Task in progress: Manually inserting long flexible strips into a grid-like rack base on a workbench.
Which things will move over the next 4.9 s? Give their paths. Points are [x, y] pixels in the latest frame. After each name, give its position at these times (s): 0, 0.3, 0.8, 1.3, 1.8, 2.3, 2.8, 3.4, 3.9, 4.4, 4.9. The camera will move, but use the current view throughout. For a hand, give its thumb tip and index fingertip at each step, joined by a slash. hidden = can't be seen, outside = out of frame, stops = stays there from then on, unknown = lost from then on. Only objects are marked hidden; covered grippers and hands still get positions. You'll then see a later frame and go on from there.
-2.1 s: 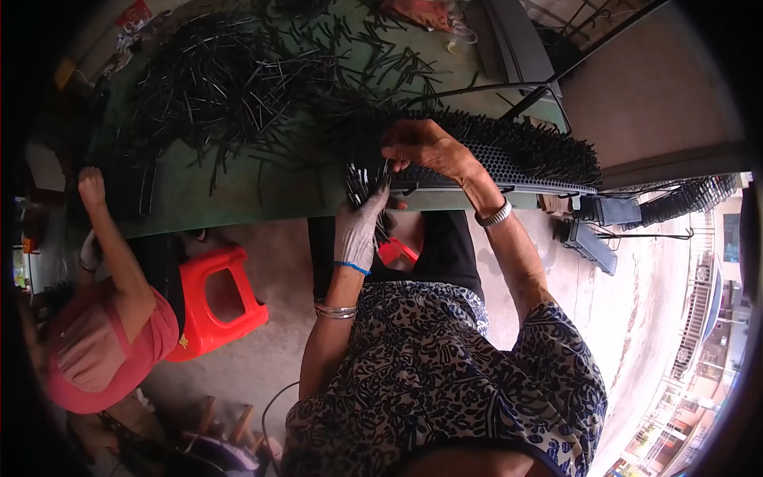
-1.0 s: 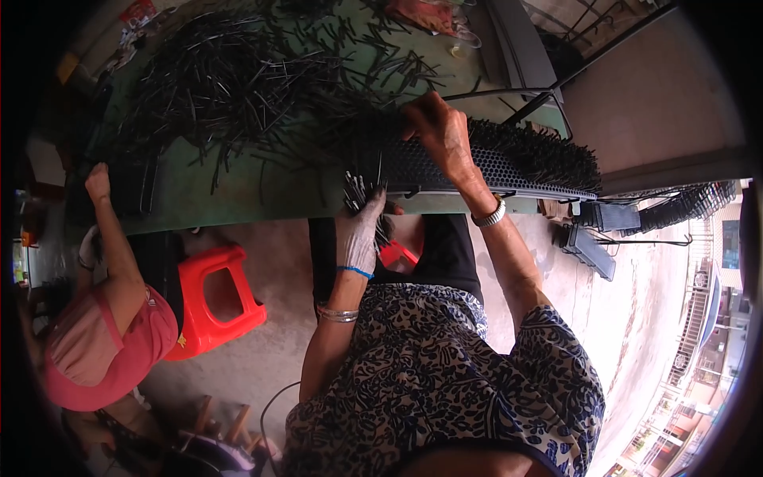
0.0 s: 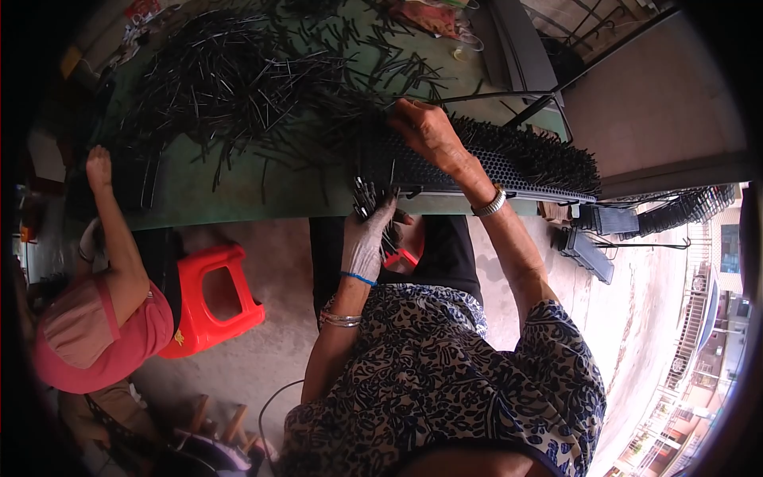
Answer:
left hand: [378, 191]/[395, 201] [381, 188]/[393, 195] [396, 188]/[403, 200] [399, 195]/[404, 192] [393, 192]/[405, 191] [395, 188]/[402, 190] [402, 190]/[407, 188] [382, 180]/[390, 178] [399, 190]/[406, 193] stops
right hand: [393, 120]/[397, 114] [385, 132]/[383, 125] [392, 118]/[391, 111] [413, 141]/[409, 141] [421, 110]/[425, 110] [401, 134]/[405, 123] [408, 177]/[405, 172] [449, 124]/[448, 125] [434, 118]/[439, 116] [416, 128]/[415, 121] [422, 124]/[423, 113]

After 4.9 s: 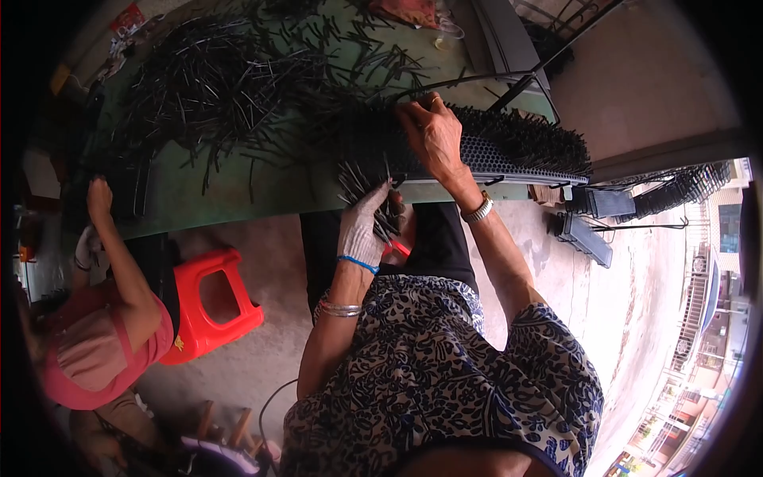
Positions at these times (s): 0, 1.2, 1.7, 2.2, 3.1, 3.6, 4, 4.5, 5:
bundle of thin black strips: [367, 191] [369, 186] [367, 188] [359, 190] [353, 194] [351, 192] stops
left hand: [383, 181]/[390, 182] [386, 180]/[391, 180] [384, 181]/[391, 180] [373, 180]/[382, 180] [369, 183]/[375, 184] [362, 181]/[371, 181] [366, 177]/[374, 180] [368, 177]/[374, 181] [355, 172]/[363, 172]
right hand: [403, 113]/[403, 102] [405, 115]/[406, 105] [391, 165]/[388, 162] [392, 157]/[387, 159] [381, 107]/[377, 104] [374, 111]/[368, 105] [362, 120]/[361, 112] [370, 143]/[371, 128] [393, 133]/[388, 136]

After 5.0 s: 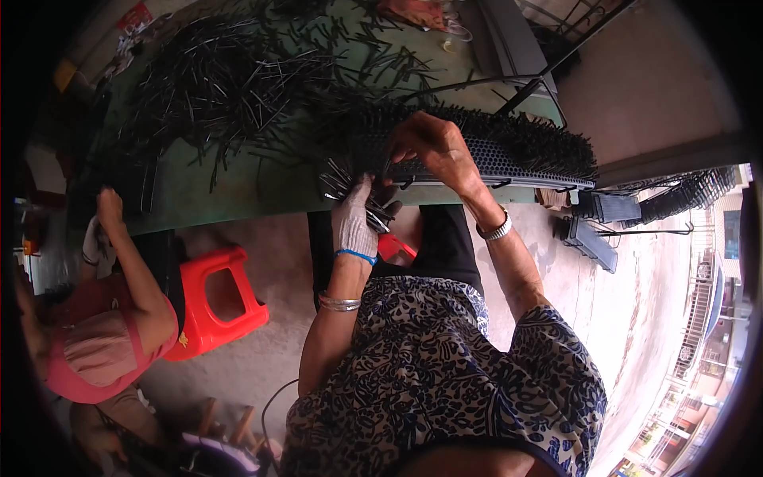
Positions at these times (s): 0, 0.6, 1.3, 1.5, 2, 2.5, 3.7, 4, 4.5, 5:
bundle of thin black strips: [356, 192] [367, 192] [366, 194] [366, 194] [370, 191] [369, 194] [378, 193] [376, 188] [375, 185] [385, 186]
left hand: [364, 173]/[372, 173] [377, 178]/[386, 180] [377, 178]/[388, 182] [378, 178]/[389, 181] [382, 178]/[392, 180] [384, 178]/[394, 181] [394, 184]/[399, 187] [391, 182]/[398, 184] [390, 181]/[398, 182] [408, 187]/[411, 187]
right hand: [402, 134]/[397, 138] [402, 112]/[403, 106] [402, 115]/[395, 109] [397, 118]/[390, 109] [384, 122]/[377, 105] [386, 150]/[385, 132] [415, 114]/[412, 108] [404, 121]/[402, 112] [406, 146]/[409, 133] [415, 155]/[410, 157]

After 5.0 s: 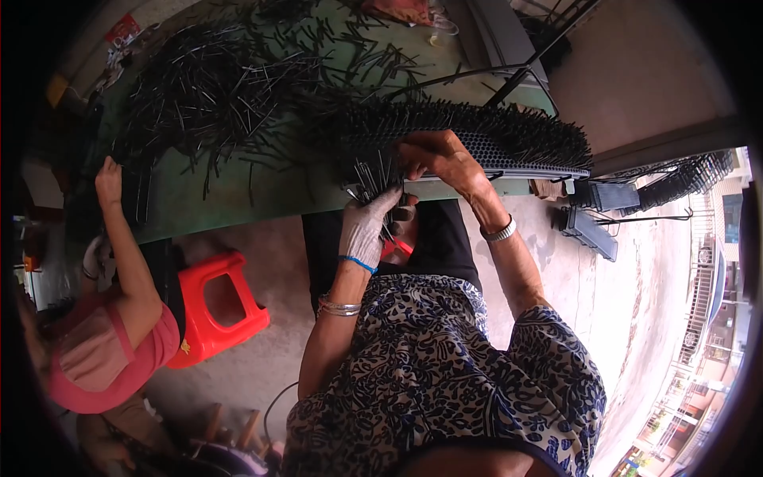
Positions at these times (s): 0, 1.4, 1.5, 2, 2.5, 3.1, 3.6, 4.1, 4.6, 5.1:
bundle of thin black strips: [374, 184] [372, 185] [372, 185] [373, 183] [382, 181] [386, 177] [392, 182] [388, 185] [391, 192] [387, 180]
left hand: [397, 184]/[400, 184] [388, 179]/[397, 180] [387, 178]/[397, 178] [389, 175]/[399, 176] [400, 176]/[408, 175] [404, 175]/[416, 179] [412, 180]/[420, 180] [399, 178]/[411, 179] stops
right hand: [402, 151]/[397, 153] [395, 114]/[394, 106] [392, 114]/[391, 106] [393, 125]/[397, 109] [406, 164]/[400, 160] [415, 160]/[411, 162] [415, 164]/[414, 164] [447, 113]/[445, 113] [425, 112]/[424, 106] [409, 128]/[409, 113]

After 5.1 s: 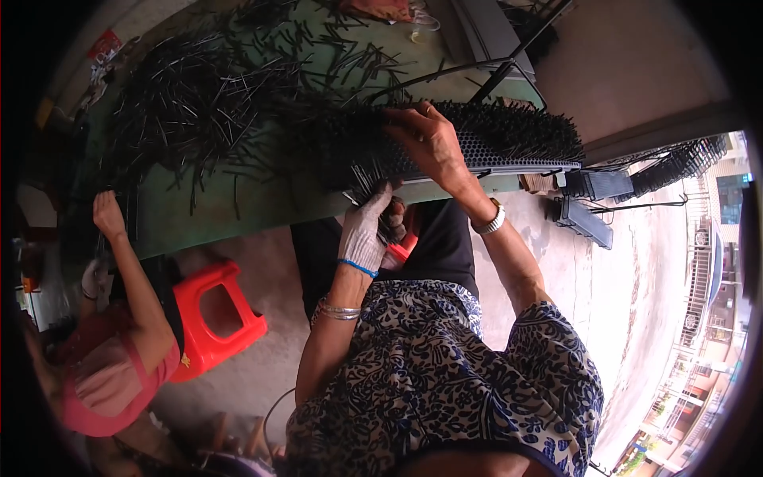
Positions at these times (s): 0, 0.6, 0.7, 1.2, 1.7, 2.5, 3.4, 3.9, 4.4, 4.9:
left hand: [385, 182]/[397, 184] [397, 183]/[408, 184] [397, 184]/[408, 184] [389, 181]/[397, 181] [393, 183]/[400, 185] [391, 184]/[400, 183] [395, 184]/[404, 182] [401, 184]/[408, 188] [395, 191]/[403, 189] [397, 195]/[407, 194]
right hand: [391, 131]/[390, 117] [400, 160]/[397, 157] [402, 160]/[398, 157] [425, 128]/[421, 127] [423, 107]/[421, 103] [410, 122]/[406, 111] stops

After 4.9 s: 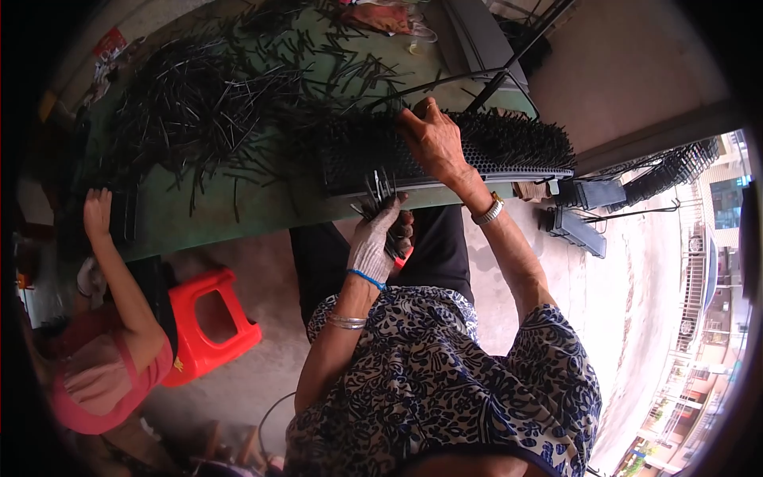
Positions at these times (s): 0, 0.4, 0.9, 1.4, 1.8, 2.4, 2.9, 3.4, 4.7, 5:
bundle of thin black strips: [379, 198] [378, 198] [378, 199] [377, 190] [387, 193] [385, 193] [388, 192] [391, 195] [401, 195] [400, 192]
left hand: [395, 199]/[404, 199] [393, 200]/[403, 199] [393, 200]/[402, 200] [393, 191]/[402, 191] [405, 189]/[410, 192] [403, 190]/[409, 194] [410, 187]/[415, 190] [404, 184]/[411, 188] [417, 191]/[424, 193] [418, 189]/[424, 189]
right hand: [403, 127]/[403, 115] [402, 125]/[395, 115] [402, 121]/[401, 112] [410, 147]/[411, 133] [432, 144]/[434, 143] [433, 116]/[441, 114] [417, 149]/[419, 141] [446, 116]/[448, 113] [427, 162]/[426, 168] [430, 162]/[427, 164]

